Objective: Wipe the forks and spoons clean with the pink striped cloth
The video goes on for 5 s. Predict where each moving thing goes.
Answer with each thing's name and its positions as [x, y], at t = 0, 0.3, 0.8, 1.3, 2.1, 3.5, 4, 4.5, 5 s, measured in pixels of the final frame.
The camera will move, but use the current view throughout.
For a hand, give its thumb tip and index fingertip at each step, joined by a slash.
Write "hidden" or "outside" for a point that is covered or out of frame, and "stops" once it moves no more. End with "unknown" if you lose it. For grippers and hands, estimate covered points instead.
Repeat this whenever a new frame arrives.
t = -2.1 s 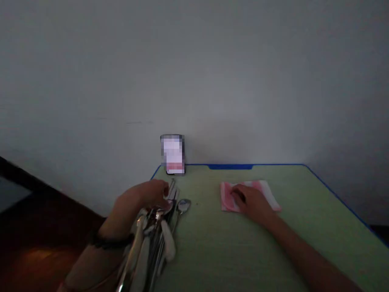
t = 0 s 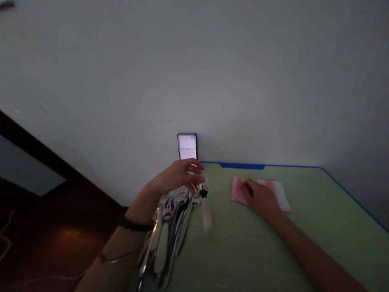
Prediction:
white-handled fork: [205, 204] [245, 213] [250, 208] [248, 202] [244, 198] [259, 215] [255, 212] [258, 216] [260, 213]
pink and white striped cloth: [261, 193] [284, 193] [292, 197] [296, 197] [273, 179] [268, 189] [260, 187] [262, 192] [264, 191]
white-handled fork: [164, 232] [178, 246] [182, 233] stops
left hand: [206, 183]/[205, 174] [243, 186]/[239, 183] [262, 220]/[246, 208] [254, 209]/[249, 203] [250, 209]/[247, 200] [264, 225]/[263, 232] [262, 222]/[261, 229] [265, 228]/[265, 219] [263, 226]/[263, 241]
right hand: [245, 188]/[245, 189] [265, 185]/[267, 186] [270, 188]/[271, 189] [264, 201]/[268, 189] [279, 186]/[275, 177] [275, 184]/[266, 190] [272, 187]/[264, 185] [268, 189]/[260, 197] [270, 187]/[263, 192]

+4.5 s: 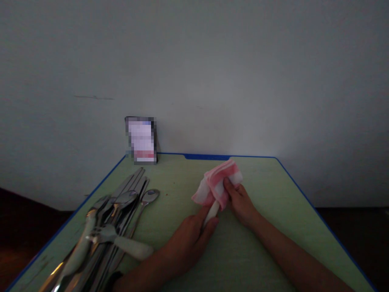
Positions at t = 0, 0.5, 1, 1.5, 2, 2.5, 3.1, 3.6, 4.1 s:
left hand: [217, 221]/[220, 211] [216, 219]/[214, 235] [220, 221]/[214, 236] [216, 222]/[217, 226] [220, 226]/[216, 239] [219, 223]/[213, 237] [215, 221]/[215, 207] [215, 220]/[219, 221] [215, 222]/[215, 222]
right hand: [225, 180]/[218, 188] [226, 178]/[220, 183] [225, 177]/[222, 178] [221, 187]/[213, 195] [220, 183]/[218, 181] [231, 175]/[224, 178] [223, 180]/[219, 179] [232, 173]/[223, 178] [219, 188]/[218, 187]

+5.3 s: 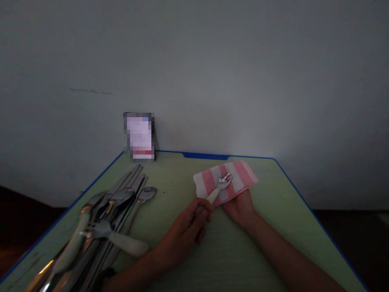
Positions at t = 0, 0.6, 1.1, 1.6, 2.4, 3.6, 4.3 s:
white-handled fork: [215, 194] [211, 191] [210, 201] [209, 212] [209, 218] hidden hidden
pink and white striped cloth: [226, 182] [223, 187] [206, 197] [209, 192] [209, 197] [211, 203] [211, 203]
left hand: [208, 210]/[212, 214] [207, 211]/[211, 216] [214, 232]/[218, 240] [212, 231]/[217, 240] [212, 234]/[219, 244] [214, 245]/[221, 248] [214, 242]/[221, 247]
right hand: [230, 174]/[224, 175] [231, 184]/[226, 178] [216, 187]/[213, 183] [219, 185]/[216, 184] [218, 186]/[216, 180] [214, 188]/[212, 187] [218, 191]/[215, 186]

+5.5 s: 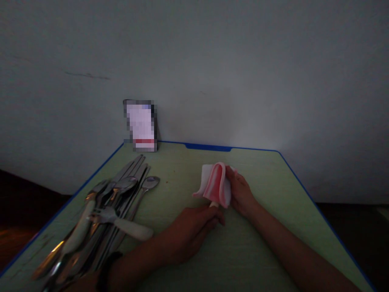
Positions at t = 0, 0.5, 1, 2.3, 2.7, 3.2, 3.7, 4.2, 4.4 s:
white-handled fork: [214, 204] [213, 201] [211, 197] hidden [214, 205] [214, 205] [214, 204] [218, 187] [219, 188]
left hand: [215, 221]/[223, 227] [213, 207]/[220, 210] [215, 215]/[221, 218] [216, 222]/[222, 227] [215, 225]/[222, 228] [214, 217]/[218, 226] [215, 223]/[221, 228] [213, 216]/[220, 221] [216, 217]/[224, 219]
right hand: [228, 168]/[220, 175] [231, 165]/[220, 171] [227, 168]/[218, 171] [221, 177]/[219, 174] [229, 168]/[219, 173] [223, 171]/[217, 177] [229, 168]/[218, 179] [224, 172]/[213, 179] [225, 170]/[215, 178]

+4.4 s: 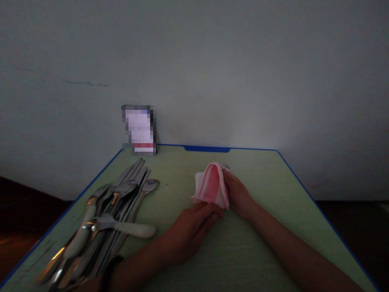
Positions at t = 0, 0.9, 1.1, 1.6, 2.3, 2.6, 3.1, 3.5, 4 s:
white-handled fork: [218, 188] [218, 190] [217, 190] [218, 182] [218, 181] [217, 181] [222, 200] [227, 216] [240, 197]
pink and white striped cloth: [211, 186] [217, 181] [216, 182] [213, 187] [214, 191] [215, 191] [236, 224] [249, 225] [259, 203]
left hand: [215, 217]/[223, 219] [211, 210]/[208, 184] [211, 211]/[208, 184] [211, 211]/[209, 184] [211, 217]/[215, 196] [212, 213]/[215, 197] [212, 203]/[207, 217] [216, 216]/[210, 222] [211, 208]/[218, 209]
right hand: [223, 170]/[214, 179] [222, 171]/[216, 173] [219, 175]/[214, 175] [217, 179]/[210, 178] [216, 178]/[213, 181] [217, 177]/[213, 183] [222, 215]/[230, 215] [235, 223]/[242, 221] [252, 204]/[253, 204]

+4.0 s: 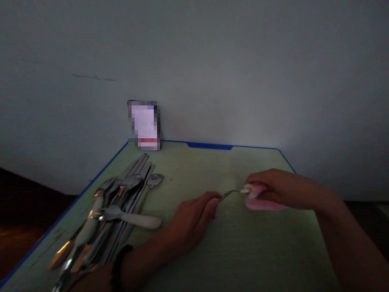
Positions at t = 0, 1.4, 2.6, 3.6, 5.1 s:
white-handled fork: [243, 191] hidden [224, 204] [228, 204] [236, 171]
pink and white striped cloth: [261, 197] [237, 225] [244, 223] [248, 216] [252, 187]
left hand: [215, 202]/[222, 204] [224, 217]/[221, 228] [219, 205]/[217, 224] [218, 204]/[216, 223] [210, 170]/[212, 177]
right hand: [255, 199]/[256, 198] [231, 217]/[230, 222] [227, 221]/[237, 221] [233, 211]/[239, 216] [235, 172]/[234, 188]

